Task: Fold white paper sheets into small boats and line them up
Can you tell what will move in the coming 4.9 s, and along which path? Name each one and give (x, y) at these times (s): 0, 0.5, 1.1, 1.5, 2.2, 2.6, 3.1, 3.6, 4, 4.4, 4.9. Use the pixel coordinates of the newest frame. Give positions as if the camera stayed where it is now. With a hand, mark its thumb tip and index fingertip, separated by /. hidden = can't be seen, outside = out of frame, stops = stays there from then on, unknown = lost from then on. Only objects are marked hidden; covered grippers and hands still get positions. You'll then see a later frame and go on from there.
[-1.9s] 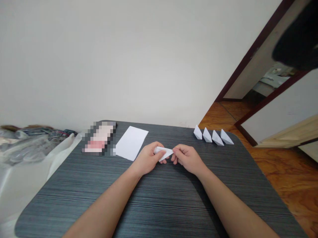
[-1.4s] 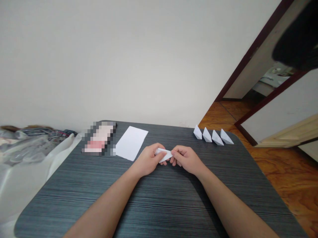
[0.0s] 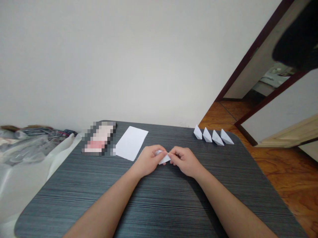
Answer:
left hand: (166, 152)/(167, 156) (163, 149)/(163, 154) (165, 151)/(167, 156) (164, 150)/(165, 154) (163, 149)/(164, 153) (162, 147)/(164, 155) (165, 151)/(168, 150) (167, 153)/(170, 151) (168, 153)/(173, 150) (167, 154)/(168, 151) (168, 154)/(167, 152)
right hand: (170, 155)/(170, 161) (171, 154)/(171, 160) (170, 153)/(170, 160) (172, 152)/(173, 160) (174, 150)/(175, 156) (174, 150)/(176, 156) (175, 150)/(177, 156) (173, 153)/(169, 150) (173, 151)/(170, 149) (172, 151)/(174, 154) (172, 151)/(171, 155)

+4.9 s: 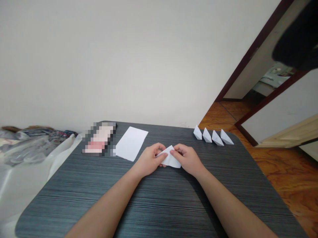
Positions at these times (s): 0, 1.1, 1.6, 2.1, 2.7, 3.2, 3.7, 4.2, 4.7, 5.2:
partly folded white paper: (169, 157) (168, 155) (166, 153) (168, 150) (166, 152) stops
left hand: (168, 154)/(168, 152) (169, 156)/(169, 157) (167, 152)/(169, 155) (163, 147)/(166, 152) (166, 151)/(168, 154) (167, 152)/(168, 156) (166, 150)/(167, 158) (168, 153)/(169, 153) stops
right hand: (172, 152)/(172, 155) (172, 152)/(173, 157) (173, 152)/(174, 158) (175, 149)/(176, 155) (172, 158)/(172, 148) (172, 158)/(171, 157) (174, 153)/(173, 155) (175, 151)/(173, 152) (174, 152)/(174, 151) (170, 156)/(171, 160)

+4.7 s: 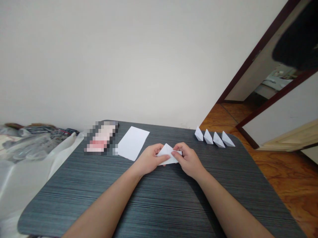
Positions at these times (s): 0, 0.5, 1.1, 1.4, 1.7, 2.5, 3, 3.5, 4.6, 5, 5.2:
partly folded white paper: (168, 154) (167, 154) (167, 154) (167, 154) (167, 153) (168, 155) (169, 154) (170, 152) (168, 147) (169, 152) (172, 159)
left hand: (169, 156)/(169, 155) (168, 155)/(168, 156) (167, 154)/(168, 156) (167, 154)/(169, 156) (167, 153)/(168, 155) (168, 157)/(168, 162) (167, 154)/(169, 157) (166, 151)/(169, 152) (159, 144)/(160, 140) (160, 145)/(160, 139) (164, 149)/(165, 141)
right hand: (174, 153)/(174, 152) (171, 156)/(171, 161) (173, 155)/(174, 162) (173, 154)/(174, 161) (174, 153)/(177, 161) (172, 156)/(173, 161) (174, 154)/(175, 159) (175, 153)/(175, 157) (177, 150)/(177, 157) (181, 146)/(177, 147) (178, 151)/(174, 147)

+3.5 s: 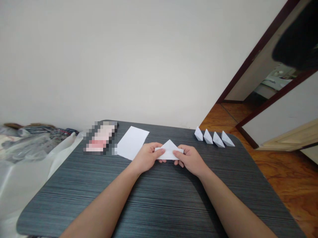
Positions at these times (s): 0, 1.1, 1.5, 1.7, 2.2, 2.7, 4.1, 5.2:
partly folded white paper: (169, 151) (167, 146) (168, 151) (172, 158) (169, 157) (169, 154) (165, 151) (166, 152)
left hand: (166, 150)/(168, 151) (159, 143)/(160, 139) (160, 144)/(159, 138) (164, 148)/(165, 140) (162, 145)/(167, 151) (164, 148)/(165, 153) (166, 150)/(167, 151) (167, 153)/(168, 156)
right hand: (174, 152)/(175, 156) (176, 149)/(177, 157) (181, 145)/(176, 146) (178, 150)/(174, 146) (177, 150)/(172, 148) (175, 150)/(172, 146) (181, 159)/(171, 155) (174, 155)/(172, 157)

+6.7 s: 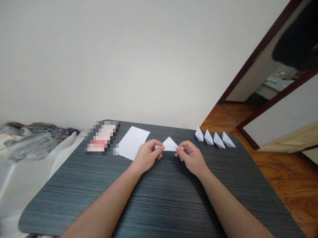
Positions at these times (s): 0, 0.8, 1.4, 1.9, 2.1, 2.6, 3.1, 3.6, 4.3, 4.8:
partly folded white paper: (169, 145) (167, 149) stops
left hand: (164, 147)/(164, 147) (168, 154)/(168, 154) (167, 153)/(167, 154) (167, 153)/(168, 156) (167, 152)/(167, 156) (166, 152)/(167, 156) (167, 152)/(167, 158) (167, 152)/(167, 158) stops
right hand: (178, 149)/(179, 149) (175, 153)/(175, 150) (176, 151)/(175, 157) (175, 153)/(174, 158) (175, 153)/(174, 158) (176, 151)/(174, 159) (175, 152)/(175, 160) (175, 153)/(174, 159) (173, 155)/(172, 160) (172, 157)/(171, 161)

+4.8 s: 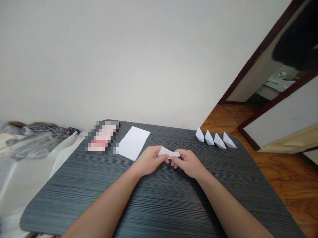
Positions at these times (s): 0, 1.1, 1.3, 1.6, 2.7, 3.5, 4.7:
partly folded white paper: (167, 152) (167, 151) (167, 151) (168, 149) (172, 146) (169, 146) (168, 153)
left hand: (168, 155)/(168, 160) (168, 156)/(169, 153) (167, 155)/(168, 152) (167, 153)/(167, 151) (162, 146)/(161, 144) (165, 150)/(165, 144) (169, 155)/(169, 156)
right hand: (172, 158)/(171, 161) (174, 156)/(176, 162) (174, 156)/(175, 162) (175, 154)/(177, 160) (179, 150)/(179, 157) (178, 151)/(178, 158) (176, 153)/(175, 155)

